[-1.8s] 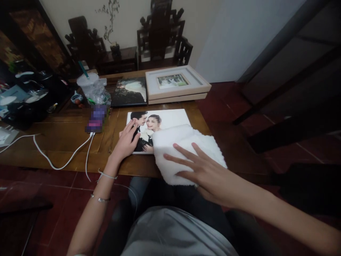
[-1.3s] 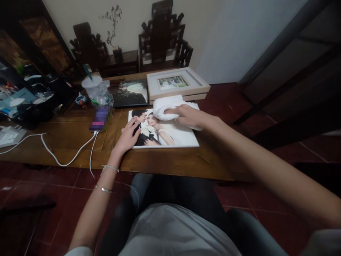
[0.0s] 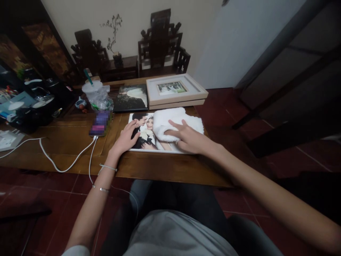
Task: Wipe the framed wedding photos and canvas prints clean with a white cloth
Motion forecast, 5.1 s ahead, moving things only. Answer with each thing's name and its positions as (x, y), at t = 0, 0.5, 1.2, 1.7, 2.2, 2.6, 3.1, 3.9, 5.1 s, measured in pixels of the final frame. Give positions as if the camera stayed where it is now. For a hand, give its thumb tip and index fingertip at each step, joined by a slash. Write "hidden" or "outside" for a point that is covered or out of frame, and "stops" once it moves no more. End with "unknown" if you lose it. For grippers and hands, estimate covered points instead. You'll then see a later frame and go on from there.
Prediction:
white fluffy cloth: (176, 126) (174, 126) (178, 150) (176, 115) (171, 139) (169, 118) (168, 139) (171, 152) (181, 126)
right hand: (181, 142)/(161, 136) (183, 141)/(161, 138) (193, 170)/(166, 166) (180, 126)/(163, 122) (182, 157)/(158, 153) (173, 130)/(156, 127) (176, 154)/(153, 151) (182, 176)/(156, 170) (184, 140)/(166, 137)

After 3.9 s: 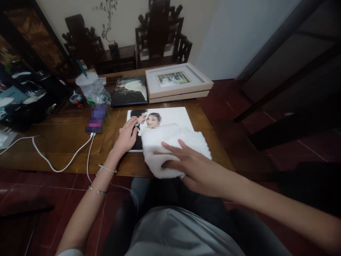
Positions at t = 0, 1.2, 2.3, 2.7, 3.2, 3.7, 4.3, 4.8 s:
white fluffy cloth: (173, 149) (185, 120) (189, 116) (186, 133) (182, 113) (187, 132) (188, 129) (181, 121)
right hand: (186, 175)/(157, 168) (187, 136)/(167, 132) (196, 130)/(177, 127) (205, 148)/(184, 149) (191, 124)/(174, 121) (207, 149)/(185, 150) (203, 149)/(179, 145) (192, 132)/(172, 132)

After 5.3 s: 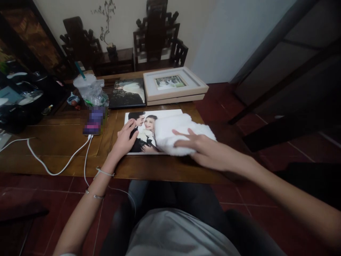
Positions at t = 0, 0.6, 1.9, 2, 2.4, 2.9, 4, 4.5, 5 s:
white fluffy cloth: (181, 134) (164, 117) (162, 134) (165, 143) (169, 127) (152, 145) (153, 113) (185, 133) (179, 117)
left hand: (138, 132)/(139, 123) (138, 132)/(140, 123) (133, 131)/(138, 122) (133, 131)/(138, 122) (134, 131)/(138, 123) (128, 123)/(134, 117) (137, 132)/(141, 126) stops
right hand: (195, 155)/(170, 151) (167, 125)/(154, 127) (166, 146)/(148, 146) (175, 163)/(152, 161) (174, 140)/(157, 139) (162, 161)/(141, 163) (154, 117)/(143, 118) (201, 148)/(181, 147) (187, 124)/(172, 124)

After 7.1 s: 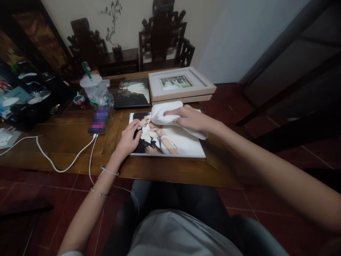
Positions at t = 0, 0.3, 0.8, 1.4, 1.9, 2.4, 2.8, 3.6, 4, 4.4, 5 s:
white fluffy cloth: (172, 115) (176, 127) (175, 144) (169, 133) (166, 132) (165, 129) (165, 142) (175, 159) (188, 142) (157, 134) (176, 121)
left hand: (141, 131)/(143, 123) (141, 131)/(143, 123) (141, 131)/(143, 123) (138, 131)/(142, 122) (137, 131)/(143, 123) (137, 131)/(142, 123) (137, 131)/(142, 123) (137, 131)/(142, 123) (137, 131)/(143, 123) (132, 123)/(137, 117) (140, 126)/(145, 124)
right hand: (176, 122)/(161, 122) (181, 143)/(164, 141) (187, 162)/(164, 161) (174, 147)/(156, 147) (171, 146)/(155, 147) (166, 143)/(151, 143) (172, 159)/(154, 159) (185, 183)/(158, 174) (200, 157)/(180, 157) (158, 149)/(144, 153) (178, 129)/(163, 129)

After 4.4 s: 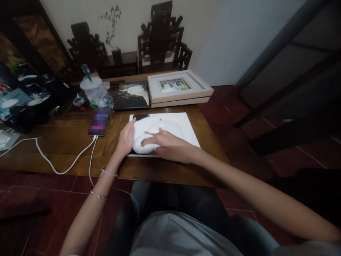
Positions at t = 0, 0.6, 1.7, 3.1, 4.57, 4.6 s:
white fluffy cloth: (157, 135) (175, 123) (192, 147) (188, 147) (170, 113) (170, 113)
left hand: (132, 125)/(137, 119) (140, 128)/(145, 126) (138, 132)/(142, 124) stops
right hand: (158, 150)/(144, 154) (178, 130)/(163, 130) (206, 167)/(184, 167) (205, 162)/(188, 163) (174, 119)/(160, 119) (173, 118)/(160, 118)

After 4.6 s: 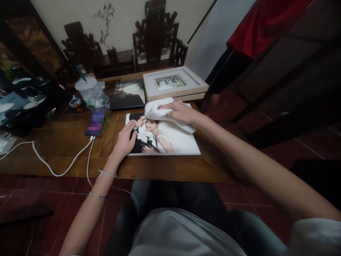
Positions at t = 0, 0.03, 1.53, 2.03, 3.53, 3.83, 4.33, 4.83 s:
white fluffy cloth: (165, 112) (165, 112) (171, 156) (160, 113) (167, 153) (162, 135) (155, 124) (168, 141)
right hand: (168, 117)/(156, 117) (168, 117)/(156, 117) (184, 178)/(160, 176) (159, 119)/(147, 120) (173, 174)/(151, 170) (168, 147)/(155, 150) (152, 141)/(140, 136) (184, 156)/(167, 158)

